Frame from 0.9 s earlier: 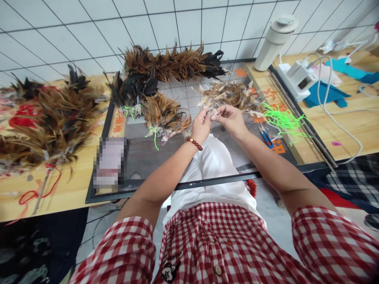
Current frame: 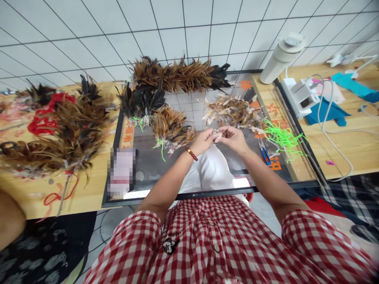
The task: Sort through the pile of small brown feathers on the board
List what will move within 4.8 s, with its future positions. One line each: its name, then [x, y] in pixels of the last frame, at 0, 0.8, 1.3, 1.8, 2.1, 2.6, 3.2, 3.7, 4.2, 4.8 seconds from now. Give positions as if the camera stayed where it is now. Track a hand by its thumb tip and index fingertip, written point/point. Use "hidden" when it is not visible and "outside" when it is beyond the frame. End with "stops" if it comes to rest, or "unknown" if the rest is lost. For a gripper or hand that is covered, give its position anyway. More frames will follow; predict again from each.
small bunch of brown feathers: [216, 136] [217, 139] [216, 141] [224, 132] [223, 139] [217, 131] [221, 138] [221, 140] [242, 121] [222, 138]
left hand: [219, 135]/[211, 139] [223, 138]/[216, 143] [222, 136]/[217, 143] [225, 131]/[228, 130] [227, 130]/[226, 138] [219, 118]/[219, 125] [230, 128]/[223, 137] [231, 127]/[225, 136] [219, 125]/[219, 129] [229, 128]/[226, 137]
right hand: [214, 143]/[217, 132] [218, 139]/[214, 133] [219, 136]/[221, 137] [223, 128]/[225, 132] [225, 126]/[227, 130] [219, 133]/[221, 121] [227, 128]/[221, 124] [226, 127]/[226, 131] [260, 109]/[253, 116] [226, 124]/[225, 128]

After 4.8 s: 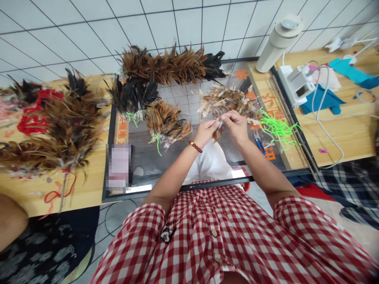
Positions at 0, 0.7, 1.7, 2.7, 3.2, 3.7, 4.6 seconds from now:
left hand: [224, 120]/[221, 130] [224, 118]/[220, 126] [221, 118]/[219, 123] [216, 115]/[213, 124] [217, 114]/[213, 125] [222, 118]/[216, 129] [222, 118]/[215, 129]
right hand: [220, 116]/[220, 121] [220, 119]/[220, 123] [229, 110]/[230, 116] [224, 112]/[226, 120] [232, 119]/[230, 117] [242, 112]/[241, 120] [289, 156]/[287, 155]

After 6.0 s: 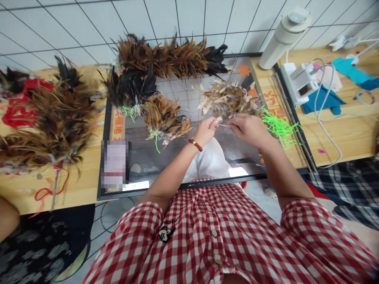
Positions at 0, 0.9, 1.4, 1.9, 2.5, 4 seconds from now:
small bunch of brown feathers: [217, 122] [224, 129] [219, 121] [215, 118] [216, 129] [224, 126]
left hand: [217, 121]/[217, 129] [225, 130]/[224, 136] [219, 111]/[217, 123] [214, 113]/[215, 118] [219, 123]/[216, 129] [222, 129]/[222, 136]
right hand: [229, 125]/[226, 126] [225, 125]/[226, 128] [221, 122]/[214, 116] [216, 121]/[220, 125] [222, 120]/[223, 122] [200, 70]/[200, 56]

